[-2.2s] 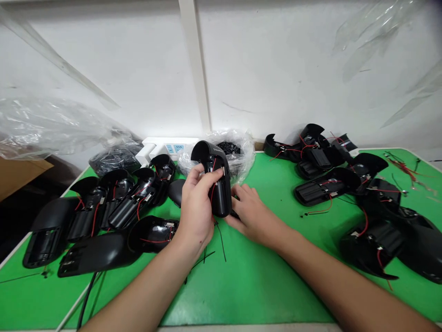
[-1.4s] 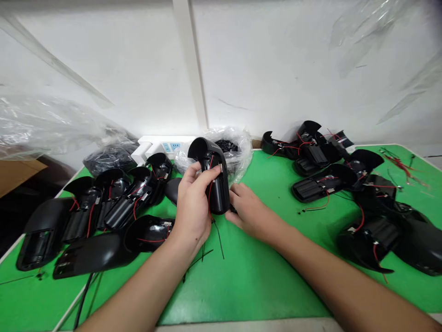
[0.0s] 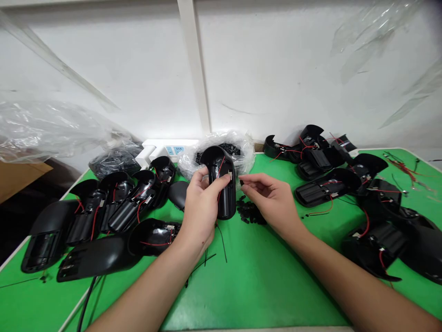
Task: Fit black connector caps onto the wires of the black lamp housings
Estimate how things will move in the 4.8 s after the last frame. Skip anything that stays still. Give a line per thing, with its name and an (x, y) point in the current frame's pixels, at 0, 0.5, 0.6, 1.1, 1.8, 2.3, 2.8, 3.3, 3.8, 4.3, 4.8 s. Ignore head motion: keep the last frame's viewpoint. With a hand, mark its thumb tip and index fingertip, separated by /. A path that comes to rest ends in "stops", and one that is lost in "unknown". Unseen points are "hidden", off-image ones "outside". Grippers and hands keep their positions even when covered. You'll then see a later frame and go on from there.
black lamp housing with red wire: (220, 180) (220, 179) (220, 179) (219, 178) (224, 181) (229, 189) (230, 190) (230, 190) (231, 190) (233, 195) (229, 195)
left hand: (234, 173)/(220, 170) (231, 171)/(225, 170) (229, 169)/(224, 169) (230, 170)/(221, 168) (235, 175)/(226, 171) (241, 181)/(232, 176) (242, 183)/(234, 179) (240, 183)/(233, 178) (241, 183)/(235, 178) (243, 185)/(234, 174) (240, 183)/(233, 172)
right hand: (242, 188)/(239, 180) (241, 187)/(239, 180) (240, 189)/(238, 182) (240, 190)/(244, 177) (243, 186)/(247, 173) (245, 184)/(246, 172) (245, 184)/(246, 174) (244, 189)/(246, 174) (245, 190)/(246, 173) (246, 193)/(256, 165) (242, 190)/(242, 202)

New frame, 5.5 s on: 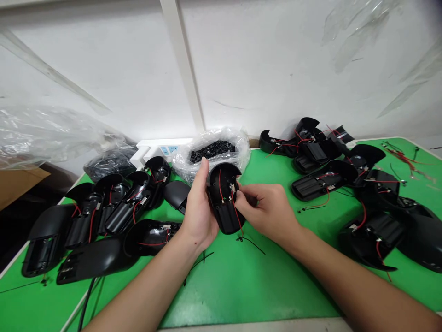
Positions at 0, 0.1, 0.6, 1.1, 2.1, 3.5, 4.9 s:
black lamp housing with red wire: (224, 197) (226, 200) (224, 202) (227, 207) (227, 207) (222, 195) (228, 196)
left hand: (208, 158)/(236, 176) (210, 158)/(237, 176) (209, 159)/(237, 176) (215, 164)/(239, 180) (213, 164)/(239, 180) (232, 182)/(216, 166) (235, 187)/(223, 161)
right hand: (238, 197)/(252, 211) (238, 198)/(253, 212) (238, 199)/(254, 212) (238, 207)/(256, 218) (241, 208)/(258, 220) (228, 194)/(232, 210) (238, 175)/(232, 198)

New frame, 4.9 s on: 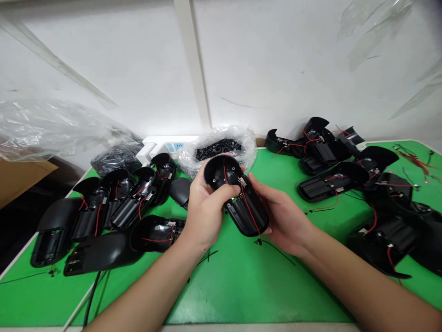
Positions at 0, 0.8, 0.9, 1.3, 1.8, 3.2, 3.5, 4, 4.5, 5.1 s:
black lamp housing with red wire: (235, 195) (231, 191) (231, 195) (269, 241) (278, 246) (247, 216) (247, 221) (246, 222) (243, 223) (228, 220)
left hand: (243, 185)/(231, 159) (243, 173)/(232, 170) (250, 180)/(237, 169) (262, 257)/(271, 246) (249, 255)/(274, 239) (262, 205)/(255, 187) (262, 209)/(250, 182) (263, 212)/(251, 183) (265, 216)/(247, 184) (245, 202)/(243, 190)
right hand: (247, 174)/(239, 196) (259, 169)/(255, 203) (272, 163)/(262, 186) (271, 163)/(265, 180) (268, 185)/(254, 212) (275, 162)/(252, 170) (260, 173)/(242, 175) (261, 173)/(242, 174) (260, 176)/(236, 174) (238, 223)/(232, 165)

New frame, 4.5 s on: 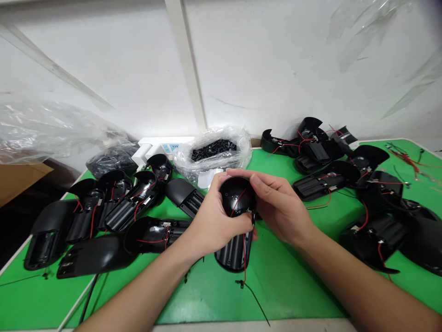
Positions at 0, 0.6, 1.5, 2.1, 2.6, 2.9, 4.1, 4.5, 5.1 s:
black lamp housing with red wire: (236, 222) (222, 220) (223, 224) (215, 177) (81, 211) (100, 207) (94, 211) stops
black lamp housing with red wire: (375, 240) (375, 240) (375, 240) (375, 240) (375, 240) (375, 240) (384, 229) (351, 203) (261, 170)
left hand: (257, 215)/(241, 184) (238, 201)/(237, 190) (241, 206)/(242, 195) (239, 169)/(219, 153) (81, 186)/(85, 175) (113, 197)/(113, 177) (403, 247)/(388, 211) (361, 233)/(339, 191) (254, 193)/(241, 142)
right hand: (251, 176)/(229, 174) (229, 222)/(225, 165) (236, 217)/(230, 176) (259, 169)/(252, 157) (245, 182)/(235, 177) (241, 187)/(229, 191) (226, 210)/(218, 210) (222, 210)/(216, 209) unknown

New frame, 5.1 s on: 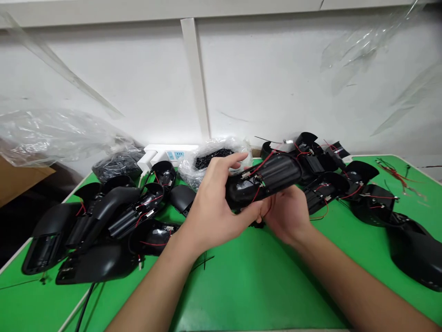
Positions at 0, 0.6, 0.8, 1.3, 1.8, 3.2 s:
black lamp housing with red wire: (262, 181) (247, 175) (247, 175) (235, 181) (225, 179) (218, 182)
left hand: (256, 202)/(245, 155) (242, 179)/(219, 153) (242, 174)/(224, 159) (250, 182)/(223, 158) (236, 179)/(218, 162) (227, 181)/(216, 169)

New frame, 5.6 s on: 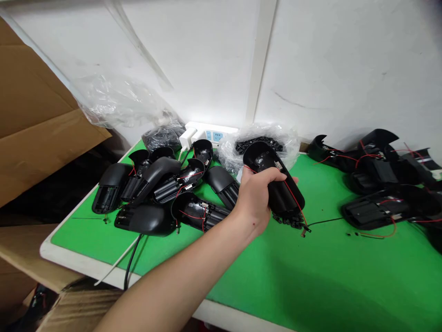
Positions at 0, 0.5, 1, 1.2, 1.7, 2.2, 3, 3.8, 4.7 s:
small black connector cap: hidden hidden hidden hidden hidden hidden (300, 165) (295, 168) (289, 172)
left hand: (288, 176)/(269, 167) (288, 176)/(269, 168) (277, 169)/(285, 167) (275, 167)/(284, 164) (293, 175)/(283, 162) (290, 174)/(285, 164) (292, 180)/(275, 166) (287, 167)/(271, 161) (289, 169)/(273, 164)

